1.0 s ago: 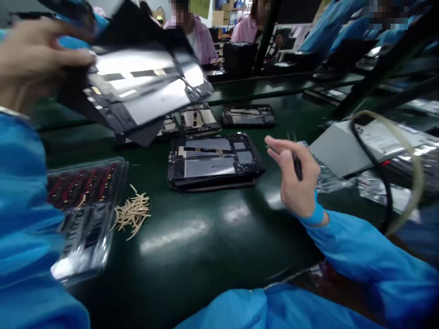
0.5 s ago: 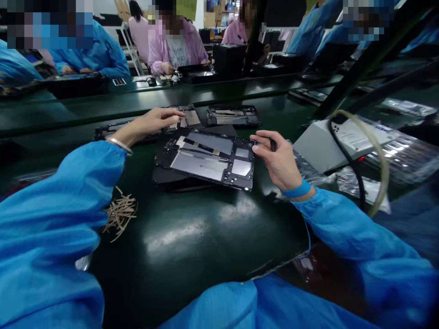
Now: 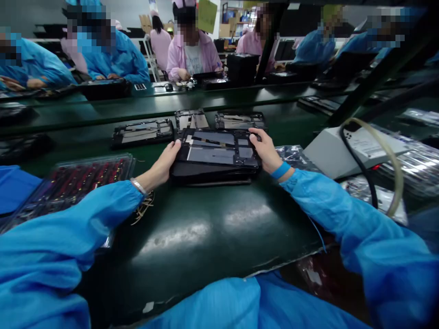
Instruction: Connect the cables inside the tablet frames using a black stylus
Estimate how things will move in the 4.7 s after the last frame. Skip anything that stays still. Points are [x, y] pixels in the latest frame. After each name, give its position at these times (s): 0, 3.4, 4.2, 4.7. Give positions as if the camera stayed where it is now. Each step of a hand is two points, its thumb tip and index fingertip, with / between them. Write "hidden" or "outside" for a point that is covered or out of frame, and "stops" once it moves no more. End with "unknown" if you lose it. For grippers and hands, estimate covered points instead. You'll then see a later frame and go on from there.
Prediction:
black tablet frame with silver panel: [217, 149] [235, 145] stops
black stylus tweezers: hidden [371, 200] outside hidden
black foam sheet: [206, 171] [233, 167] stops
left hand: [181, 139]/[184, 142] [258, 203]/[267, 197] outside [215, 189]/[211, 185]
right hand: [250, 135]/[246, 129] [348, 196]/[341, 191] outside unknown

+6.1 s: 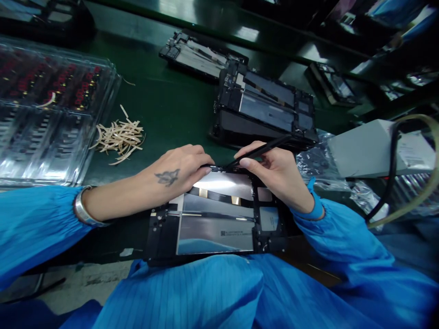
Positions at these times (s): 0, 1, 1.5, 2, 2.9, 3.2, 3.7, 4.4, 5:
black stylus tweezers: [259, 151] hidden hidden [216, 173] [214, 153] [216, 154] [220, 146] [246, 142] [256, 153]
thin black flex cable: hidden hidden hidden hidden hidden [177, 140] [177, 117] [196, 137] hidden
beige adhesive backing strip: hidden hidden hidden hidden [191, 140] [159, 128] hidden hidden hidden
left hand: [210, 169]/[211, 168] [63, 71]/[72, 79] outside outside/[26, 23] [181, 157]/[181, 155] [137, 124]/[136, 132] [136, 131]/[156, 121] [199, 167]/[189, 149] [195, 144]/[196, 146]

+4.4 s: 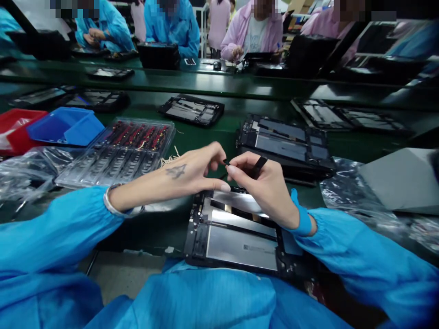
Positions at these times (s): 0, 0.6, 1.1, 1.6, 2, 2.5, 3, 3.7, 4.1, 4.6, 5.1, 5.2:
black stylus tweezers: [258, 167] [264, 174] [266, 178] [269, 183] [271, 187] [258, 187] [284, 199] stops
thin black flex cable: [226, 164] hidden hidden hidden [228, 179] [205, 161] [250, 194] [255, 197] stops
left hand: [227, 184]/[220, 172] [226, 168]/[226, 169] [134, 246]/[138, 244] [145, 257]/[153, 248] [222, 191]/[206, 202] [218, 177]/[219, 180] [224, 186]/[229, 180] [234, 201]/[238, 196] [228, 200]/[237, 199] [233, 200]/[239, 199] [232, 202]/[247, 196] [233, 201]/[247, 196]

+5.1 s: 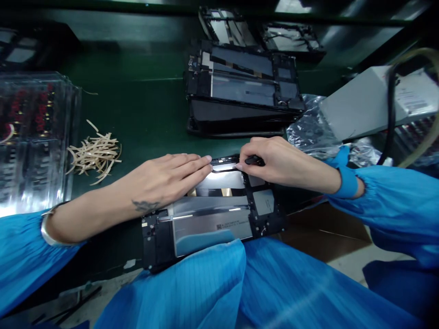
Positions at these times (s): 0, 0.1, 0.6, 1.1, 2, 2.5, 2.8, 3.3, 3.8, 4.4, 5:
black tablet frame with silver panel: [213, 210] [213, 210] [214, 211] [210, 205] [222, 202] hidden [252, 164] [248, 164] hidden [210, 202] [213, 214]
black stylus tweezers: [252, 161] [252, 161] [249, 161] [245, 289] [293, 228] outside [338, 184] [330, 183] hidden [257, 233] [262, 155]
left hand: [193, 184]/[211, 170] [193, 183]/[210, 170] [197, 179]/[217, 170] [221, 158]/[218, 158] [220, 140]/[235, 118] unknown
right hand: [238, 165]/[242, 167] [239, 165]/[243, 167] [238, 163]/[243, 166] [312, 281]/[214, 259] [264, 235]/[245, 245] [378, 169]/[422, 127] [304, 164]/[288, 137] [301, 166]/[283, 141] unknown

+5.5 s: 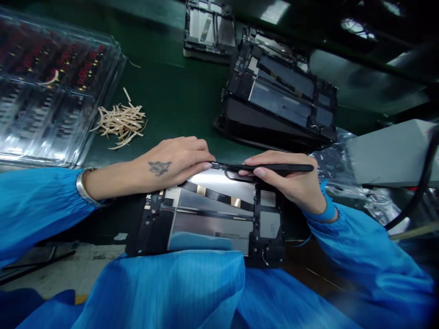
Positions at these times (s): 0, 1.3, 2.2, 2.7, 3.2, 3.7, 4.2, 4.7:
black tablet frame with silver panel: [209, 212] [205, 216] [219, 214] [225, 186] hidden [383, 169] [290, 177] [198, 213]
black stylus tweezers: [273, 168] [269, 168] [302, 147] [325, 245] outside outside [381, 220] hidden
left hand: [211, 164]/[213, 165] [209, 165]/[216, 167] [225, 163]/[235, 159] [229, 144]/[221, 149] [295, 92]/[256, 116] [266, 127]/[224, 159] [238, 120]/[212, 152] [236, 150]/[238, 116]
right hand: [253, 170]/[246, 163] [253, 171]/[248, 163] [297, 141]/[281, 134] [288, 252]/[271, 246] [348, 205]/[378, 198] [417, 209]/[420, 168] [341, 191]/[339, 155] unknown

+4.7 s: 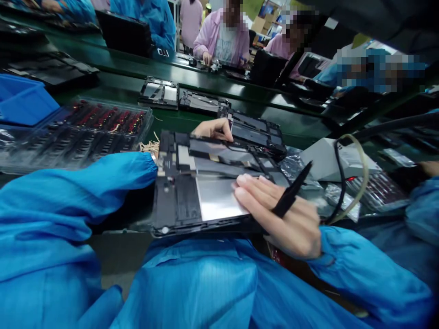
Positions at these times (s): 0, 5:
black stylus tweezers: [292, 192] [336, 189]
left hand: [230, 154]/[228, 139] [222, 157]/[240, 157]
right hand: [255, 213]/[244, 194] [329, 184]/[317, 183]

